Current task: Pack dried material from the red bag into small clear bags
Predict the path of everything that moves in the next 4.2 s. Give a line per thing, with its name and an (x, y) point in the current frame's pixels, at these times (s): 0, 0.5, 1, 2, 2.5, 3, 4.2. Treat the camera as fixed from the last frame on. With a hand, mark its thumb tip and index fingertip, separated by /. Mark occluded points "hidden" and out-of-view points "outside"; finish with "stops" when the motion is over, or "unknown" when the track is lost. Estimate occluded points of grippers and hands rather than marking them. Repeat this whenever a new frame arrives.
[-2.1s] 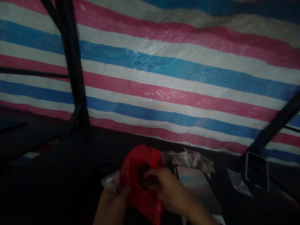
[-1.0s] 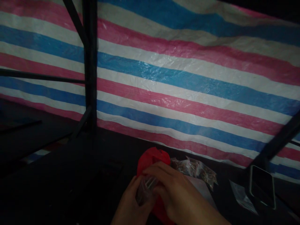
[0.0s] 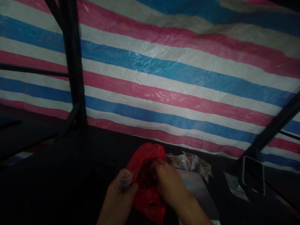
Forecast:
red plastic bag: (148, 181) (150, 178) (149, 174) (149, 174) (152, 177) (153, 177) (152, 173)
small clear zip bag with dried material: (124, 181) (127, 174) (134, 181) (131, 180) (129, 174) (130, 178) (134, 182)
left hand: (137, 182)/(136, 180) (139, 176)/(138, 174) (141, 177)/(143, 179) (143, 179)/(141, 177) (142, 177)/(137, 177) (141, 181)/(139, 179) (146, 185)/(144, 183)
right hand: (162, 179)/(149, 172) (156, 179)/(147, 170) (153, 178)/(146, 168) (163, 176)/(150, 173) (160, 179)/(150, 171) (158, 180)/(149, 171) (164, 182)/(151, 171)

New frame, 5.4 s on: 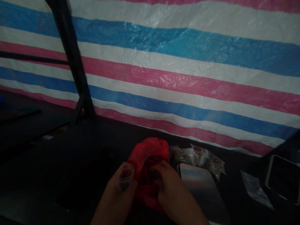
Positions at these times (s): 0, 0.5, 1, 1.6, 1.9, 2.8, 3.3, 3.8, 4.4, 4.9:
red plastic bag: (148, 170) (143, 170) (144, 171) (146, 171) (145, 172) (148, 172) (149, 175) (151, 157) (151, 157) (153, 169)
small clear zip bag with dried material: (125, 177) (116, 176) (118, 177) (116, 178) (115, 178) (122, 176) (126, 175) (133, 180) (127, 178) (129, 166)
small clear scoop cup: hidden hidden hidden hidden hidden hidden (154, 166) (138, 174) (160, 161) (155, 161)
right hand: (163, 190)/(145, 176) (157, 180)/(146, 167) (159, 186)/(144, 173) (157, 184)/(143, 173) (157, 183)/(143, 172) (160, 184)/(145, 168) (161, 172)/(151, 160) (147, 184)/(125, 174) (162, 166)/(152, 157) (166, 161)/(153, 150)

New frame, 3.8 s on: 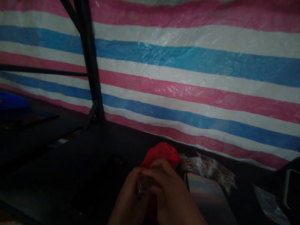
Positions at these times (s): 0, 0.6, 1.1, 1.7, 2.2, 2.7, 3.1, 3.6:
red plastic bag: (159, 164) (159, 164) (161, 177) (157, 176) (163, 177) (163, 177) (163, 177) (154, 178)
small clear zip bag with dried material: (142, 186) (137, 184) (139, 172) (134, 165) (140, 174) (140, 176) (137, 176) (125, 174)
small clear scoop cup: (148, 181) (168, 169) (163, 168) (158, 167) (167, 164) (151, 169) (162, 171) hidden
left hand: (151, 185)/(151, 177) (152, 181)/(149, 180) (154, 173)/(149, 174) (150, 169)/(146, 168) (156, 169)/(151, 169) (154, 175)/(152, 168) (152, 171)/(147, 171) (143, 170)/(136, 170)
right hand: (156, 192)/(135, 180) (170, 174)/(160, 164) (174, 169)/(160, 157) (161, 170)/(153, 163) (169, 169)/(159, 162) (156, 177)/(142, 163) (166, 173)/(160, 163) unknown

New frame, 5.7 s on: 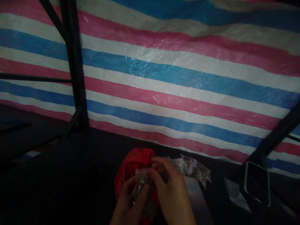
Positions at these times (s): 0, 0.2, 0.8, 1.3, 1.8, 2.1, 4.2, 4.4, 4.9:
small clear zip bag with dried material: (143, 191) (139, 188) (141, 186) (140, 187) (145, 175) (146, 175) (186, 188) (183, 178) (142, 168)
left hand: (146, 184)/(141, 177) (145, 194)/(137, 177) (140, 174)/(138, 178) (140, 173)/(138, 179) (141, 174)/(146, 166) (140, 175)/(146, 166) unknown
right hand: (151, 167)/(149, 162) (164, 158)/(159, 156) (162, 162)/(156, 162) (162, 166)/(155, 166) (151, 169)/(146, 168) (152, 169)/(150, 173) (185, 194)/(185, 181) (183, 186)/(181, 175) (149, 169)/(140, 164)

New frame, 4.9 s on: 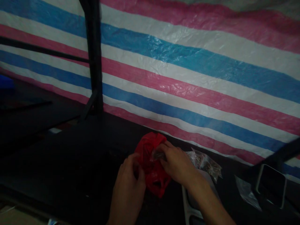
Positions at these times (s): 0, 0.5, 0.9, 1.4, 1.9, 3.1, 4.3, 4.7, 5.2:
red plastic bag: (152, 162) (153, 161) (154, 160) (158, 159) stops
small clear zip bag with dried material: (158, 155) (159, 152) (163, 153) (170, 155) (198, 169) (210, 187) (187, 173) (181, 185) (180, 185)
left hand: (140, 165)/(142, 157) (144, 166)/(139, 155) (149, 174)/(148, 157) (161, 179)/(161, 166) (169, 172)/(169, 170) (178, 180)/(179, 178) (185, 173)/(180, 167) (178, 171)/(177, 175) (182, 176)/(182, 178)
right hand: (165, 157)/(155, 151) (167, 156)/(158, 147) (172, 157)/(162, 146) (181, 160)/(169, 145) (200, 170)/(199, 156) (253, 212)/(254, 206) (192, 179)/(194, 163) (194, 176)/(189, 182) (189, 177)/(186, 180)

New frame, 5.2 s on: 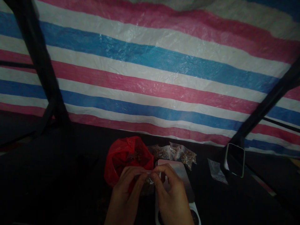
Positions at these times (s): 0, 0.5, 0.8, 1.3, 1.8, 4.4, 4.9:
red plastic bag: (128, 160) (128, 160) (128, 160) (128, 160) (128, 160) (132, 158) (122, 170)
empty small clear zip bag: (217, 171) (217, 171) (217, 171) (217, 171) (217, 171) (126, 144) (109, 159)
left hand: (145, 173)/(148, 175) (139, 171)/(142, 175) (139, 171)/(143, 174) (139, 174)/(141, 176) (142, 175)/(141, 176) (118, 147)/(118, 143) (101, 159)/(97, 160)
right hand: (153, 173)/(150, 177) (152, 173)/(148, 178) (150, 172)/(147, 179) (148, 174)/(145, 179) (144, 177)/(143, 183) (147, 159)/(147, 163) (142, 175)/(148, 175)

